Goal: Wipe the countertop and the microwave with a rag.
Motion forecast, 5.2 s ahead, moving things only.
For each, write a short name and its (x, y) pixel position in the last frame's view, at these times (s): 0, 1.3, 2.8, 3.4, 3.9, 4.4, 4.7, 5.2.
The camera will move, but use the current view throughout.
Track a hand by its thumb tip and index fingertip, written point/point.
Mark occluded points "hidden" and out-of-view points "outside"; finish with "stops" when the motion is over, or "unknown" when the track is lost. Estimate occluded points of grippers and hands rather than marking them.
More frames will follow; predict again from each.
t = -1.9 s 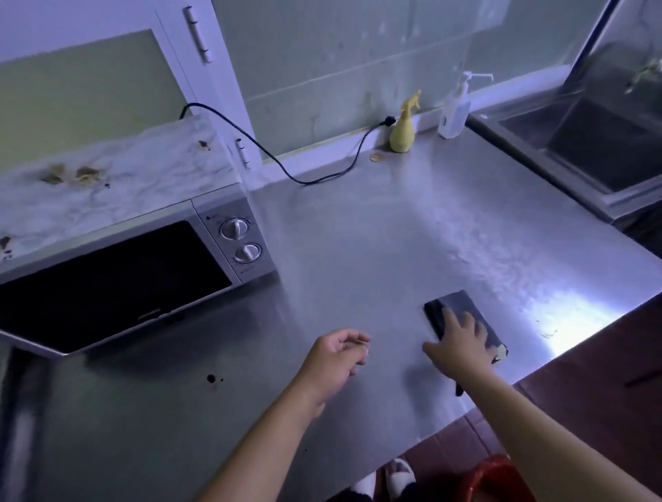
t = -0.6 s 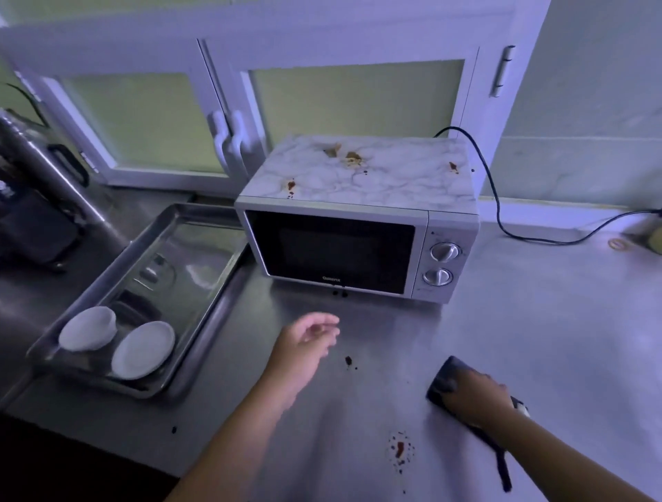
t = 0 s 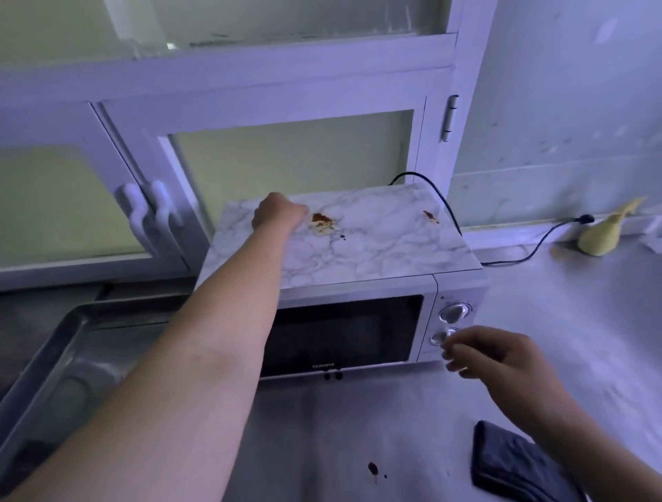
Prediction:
dark gray rag: (522, 468) (522, 468) (522, 468) (521, 457) (534, 454) (509, 470) outside outside
left hand: (304, 214)/(291, 217) outside outside outside outside outside outside outside
right hand: (454, 354)/(444, 358) outside outside (513, 481)/(488, 419) (533, 452)/(490, 406) (484, 486)/(475, 430) outside outside

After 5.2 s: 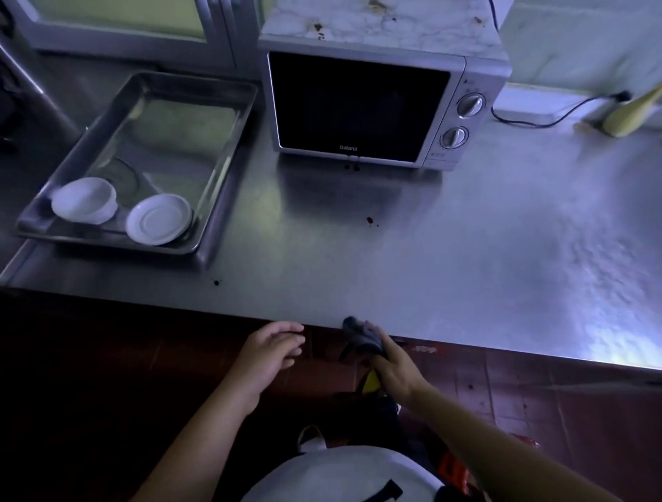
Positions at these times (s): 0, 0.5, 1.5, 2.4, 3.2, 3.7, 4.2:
dark gray rag: (363, 340) (380, 324) (461, 215) (402, 212) (325, 183) (426, 243) (269, 220)
left hand: (299, 338)/(304, 330) (392, 348)/(369, 297) (354, 236)/(353, 225) (296, 245)/(275, 232) (295, 245)/(274, 231) (297, 249)/(278, 229) (158, 322)/(169, 311)
right hand: (369, 354)/(365, 323) (419, 294)/(359, 300) (448, 229)/(434, 211) (373, 216)/(397, 203) (304, 194)/(315, 173) (395, 242)/(425, 236) (236, 233)/(260, 212)

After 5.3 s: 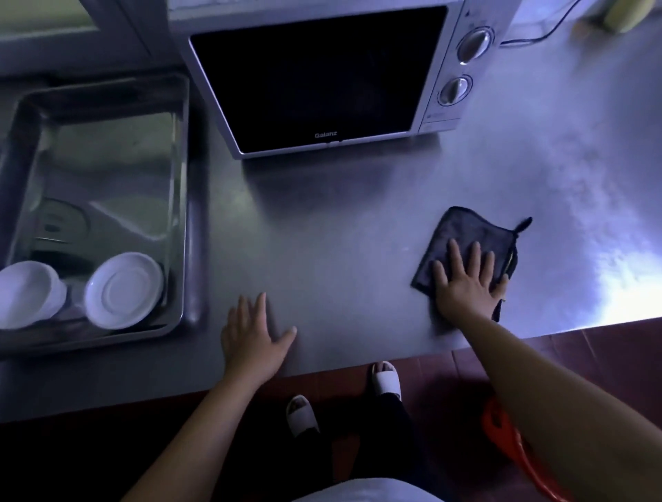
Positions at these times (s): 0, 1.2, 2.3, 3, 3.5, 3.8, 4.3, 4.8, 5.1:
dark gray rag: (468, 254) (335, 221) (476, 233) outside outside outside outside (513, 36) outside
left hand: (294, 325)/(257, 290) (294, 328)/(257, 290) (406, 217)/(415, 207) (352, 72)/(357, 39) outside outside outside outside outside
right hand: (435, 265)/(452, 243) (324, 264)/(315, 224) (546, 144)/(463, 192) outside outside outside outside outside outside

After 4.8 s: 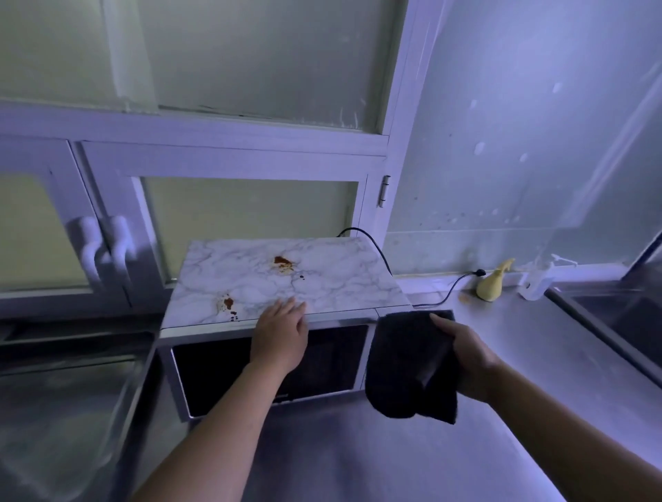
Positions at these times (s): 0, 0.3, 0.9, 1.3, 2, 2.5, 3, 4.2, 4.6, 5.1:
dark gray rag: (412, 364) (438, 328) (340, 293) (345, 262) (283, 253) (289, 289) (303, 333) (241, 283) (249, 263) (265, 246)
left hand: (304, 313)/(302, 298) (296, 312)/(306, 302) (175, 293)/(181, 300) (176, 291)/(179, 300) (175, 290)/(178, 304) (175, 290)/(176, 301) (170, 297)/(173, 302) (177, 291)/(183, 298) (172, 293)/(183, 298) (164, 300)/(179, 308)
right hand: (425, 317)/(403, 336) (451, 289)/(433, 292) (313, 299)/(321, 274) (314, 266)/(328, 251) (264, 263)/(260, 251) (262, 335)/(268, 278) (296, 370)/(282, 345) (190, 295)/(211, 270) (211, 273)/(216, 258) (226, 251)/(241, 237)

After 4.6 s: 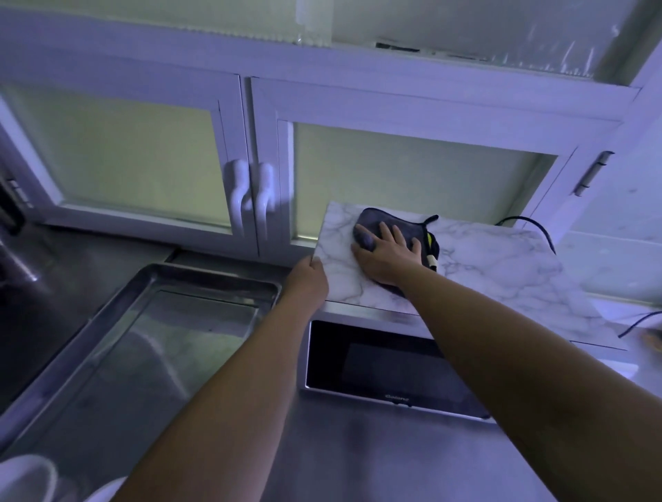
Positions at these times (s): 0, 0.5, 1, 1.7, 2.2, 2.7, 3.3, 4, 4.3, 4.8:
dark gray rag: (395, 240) (411, 221) (347, 227) (483, 307) (625, 377) outside outside (658, 351) (576, 315) (533, 273)
left hand: (312, 257)/(319, 264) (304, 263)/(315, 274) (281, 256)/(288, 257) (366, 291)/(352, 271) (452, 432)/(439, 376) outside outside (464, 400)/(505, 385) (398, 286)/(382, 255) (342, 264)/(322, 242)
right hand: (354, 244)/(357, 226) (368, 220)/(383, 206) (311, 243)/(311, 222) (437, 323)/(433, 285) (570, 365)/(572, 332) outside outside (639, 349)/(645, 328) (527, 340)/(524, 294) (505, 249)/(528, 244)

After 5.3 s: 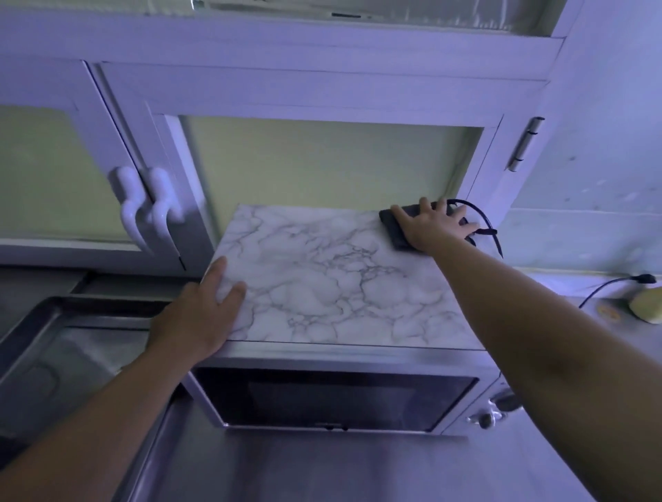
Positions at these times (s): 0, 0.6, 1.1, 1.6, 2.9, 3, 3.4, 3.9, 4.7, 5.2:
dark gray rag: (424, 225) (404, 337) (379, 261) (359, 221) (335, 338) (332, 322) (323, 224) (271, 289) (237, 218) (217, 312)
left hand: (239, 280)/(222, 257) (240, 281)/(222, 257) (240, 283)/(224, 257) (241, 281)/(226, 259) (239, 281)/(226, 259) (239, 281)/(226, 259) (232, 280)/(220, 257) (201, 282)/(209, 270) (165, 268)/(187, 274) (115, 288)/(131, 280)
right hand: (392, 207)/(421, 208) (360, 309)/(411, 288) (346, 235)/(389, 239) (330, 206)/(359, 210) (285, 377)/(314, 290) (285, 345)/(310, 277) (283, 219)/(320, 205) (224, 311)/(251, 252) (196, 221)/(234, 203) (151, 328)/(204, 273)

